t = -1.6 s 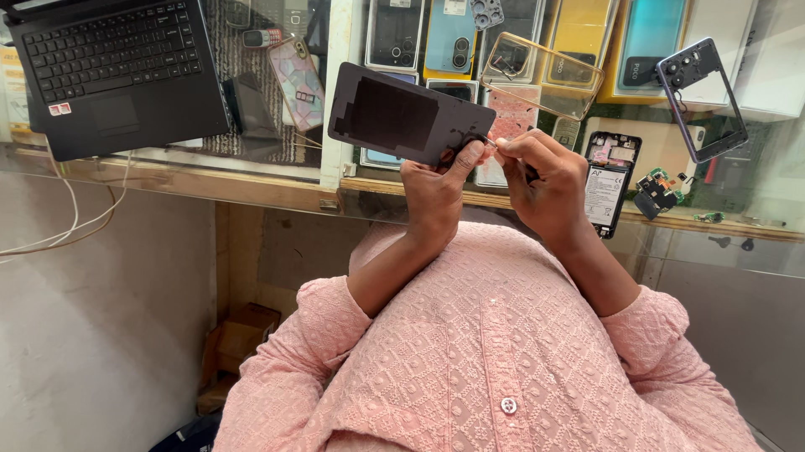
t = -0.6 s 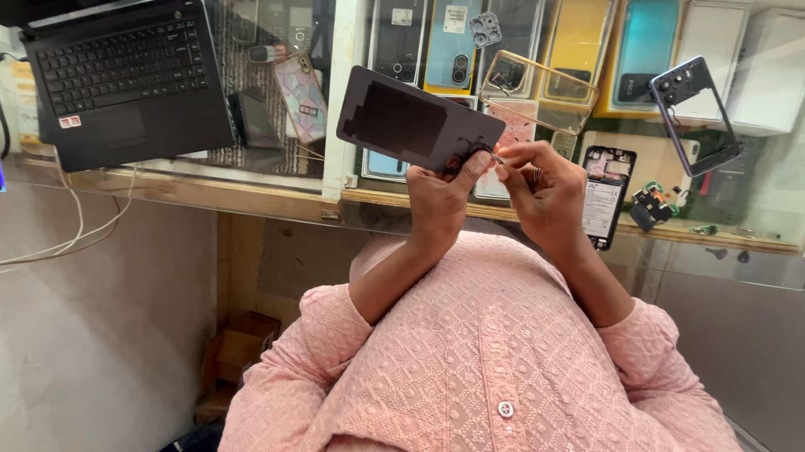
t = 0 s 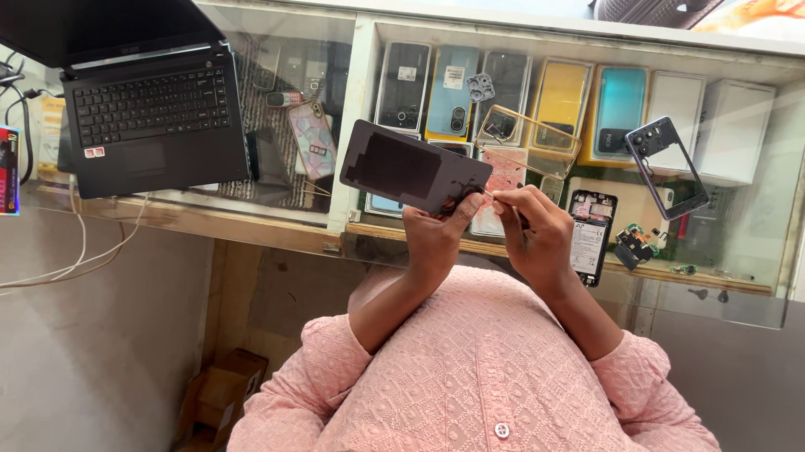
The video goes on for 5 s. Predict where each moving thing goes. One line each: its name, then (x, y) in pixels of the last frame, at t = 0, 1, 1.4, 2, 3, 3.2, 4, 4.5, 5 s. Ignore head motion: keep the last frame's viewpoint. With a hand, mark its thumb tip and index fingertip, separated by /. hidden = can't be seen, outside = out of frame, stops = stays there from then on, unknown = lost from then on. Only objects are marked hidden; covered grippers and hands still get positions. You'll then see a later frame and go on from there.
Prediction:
dark gray phone back cover: (415, 169) (410, 159) (422, 152) (424, 151) (433, 161) stops
thin metal pry tool: (492, 196) (493, 199) (500, 200) (506, 194) (509, 192) (506, 194) (507, 200) (509, 202) (510, 206)
left hand: (479, 197)/(478, 197) (474, 183)/(470, 177) (482, 180)/(481, 176) (479, 181)/(481, 176) (483, 187)/(490, 185) (482, 186)/(489, 184) (482, 185)/(488, 184) (482, 183)/(487, 179) (483, 179)/(489, 177)
right hand: (498, 200)/(498, 195) (490, 205)/(496, 194) (500, 202)/(501, 202) (507, 198)/(509, 194) (518, 196)/(518, 189) (516, 198)/(512, 192) (504, 202)/(511, 197) (500, 204)/(506, 192) (499, 205)/(507, 197)

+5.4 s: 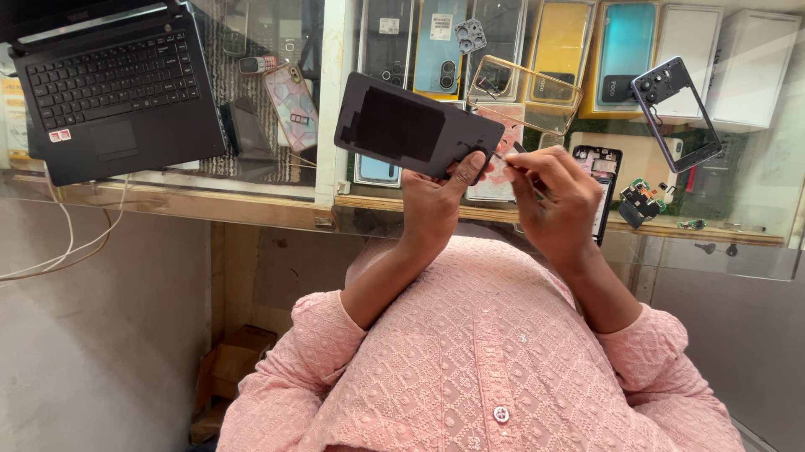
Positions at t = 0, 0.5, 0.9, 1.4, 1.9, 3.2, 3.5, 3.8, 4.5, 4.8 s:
dark gray phone back cover: (418, 128) (417, 134) (416, 138) (417, 134) (411, 139) (413, 134) (411, 136) (412, 140) stops
thin metal pry tool: (506, 159) (496, 162) (494, 162) (492, 162) (488, 168) (490, 171) (491, 170) (490, 174) (496, 170) (486, 164)
left hand: (479, 156)/(482, 148) (482, 159)/(478, 155) (483, 160)/(481, 156) (480, 159)/(479, 154) (476, 159)/(474, 160) (479, 156)/(479, 152) (478, 157)/(479, 149) (480, 158)/(481, 149) (464, 152)/(475, 144) (462, 155)/(474, 146)
right hand: (508, 162)/(513, 157) (499, 164)/(498, 163) (496, 165)/(495, 168) (495, 163)/(496, 171) (486, 173)/(492, 168) (493, 174)/(498, 176) (494, 174)/(502, 175) (501, 175)/(502, 184) stops

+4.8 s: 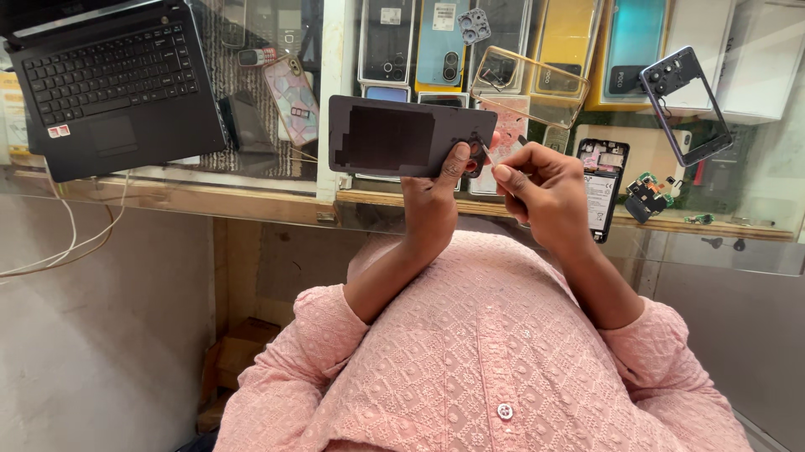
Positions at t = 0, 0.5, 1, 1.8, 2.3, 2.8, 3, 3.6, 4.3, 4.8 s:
right hand: (500, 168)/(501, 177) (501, 162)/(500, 165) (498, 161)/(500, 162) (498, 150)/(502, 151) (494, 153)/(496, 150) (494, 153)/(495, 153) (503, 149)/(500, 153) (505, 155)/(499, 142) (498, 157)/(494, 149) (502, 165)/(495, 158)

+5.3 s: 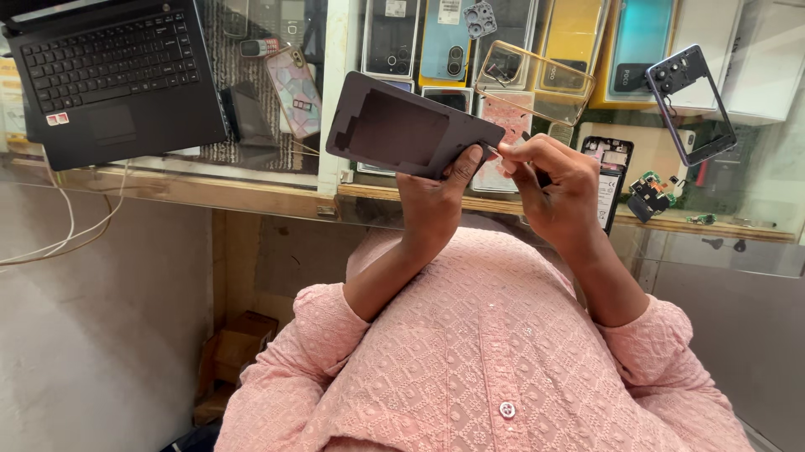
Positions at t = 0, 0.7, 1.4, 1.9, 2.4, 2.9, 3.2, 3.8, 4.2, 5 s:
thin metal pry tool: (497, 152) (505, 162) (502, 168) (510, 156) (505, 161) (501, 163) (500, 164) (500, 164) (500, 166) (506, 170)
left hand: (478, 148)/(482, 142) (489, 155)/(490, 150) (486, 157)/(487, 153) (483, 154)/(485, 153) (488, 158)/(486, 150) (484, 157)/(481, 153) (485, 157)/(480, 153) (484, 159)/(482, 156) (486, 162)/(486, 155) (487, 166)/(488, 164)
right hand: (509, 154)/(502, 151) (510, 171)/(516, 162) (509, 172)/(510, 170) (520, 167)/(521, 156) (510, 169)/(508, 157) (505, 169)/(505, 165) (503, 174)/(502, 174) (503, 176)/(506, 175) (504, 178)/(507, 179) (501, 178)/(516, 172)

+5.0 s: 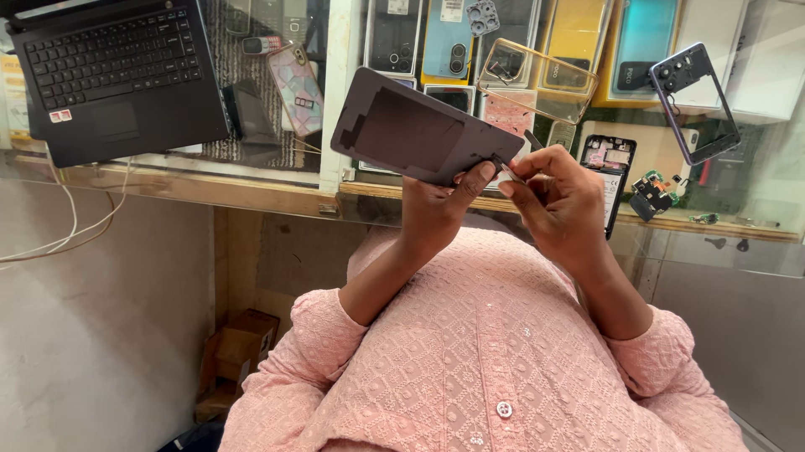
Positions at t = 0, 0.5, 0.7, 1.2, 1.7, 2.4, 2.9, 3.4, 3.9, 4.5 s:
dark gray phone back cover: (424, 131) (423, 129) (425, 129) (425, 127) (426, 129) (428, 129) (418, 132) (425, 128) (430, 115) (432, 116)
right hand: (503, 179)/(518, 173) (517, 166)/(521, 163) (517, 169)/(517, 164) (516, 171)/(522, 166) (524, 165)/(524, 160) (515, 168)/(523, 158) (513, 170)/(511, 160) (503, 171)/(508, 166) (516, 164)/(522, 159) (505, 171)/(511, 174)

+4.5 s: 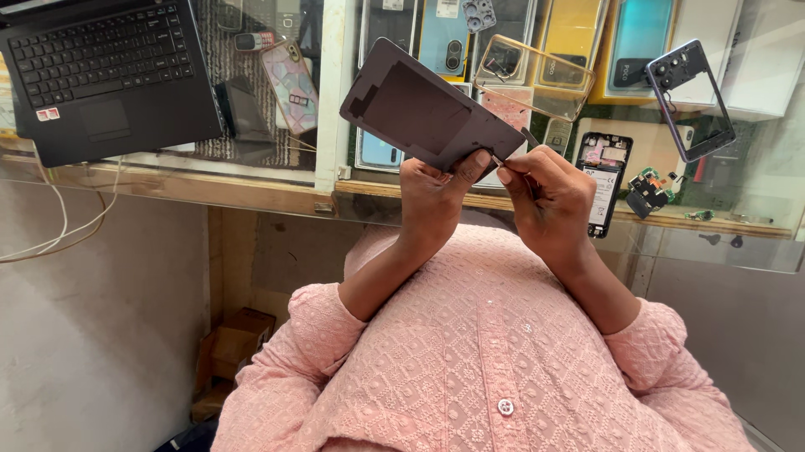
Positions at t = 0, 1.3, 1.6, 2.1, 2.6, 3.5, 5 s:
right hand: (503, 166)/(509, 169) (503, 167)/(508, 172) (512, 160)/(517, 159) (516, 151)/(520, 150) (514, 159)/(518, 161) (505, 157)/(508, 159) (505, 157)/(509, 159)

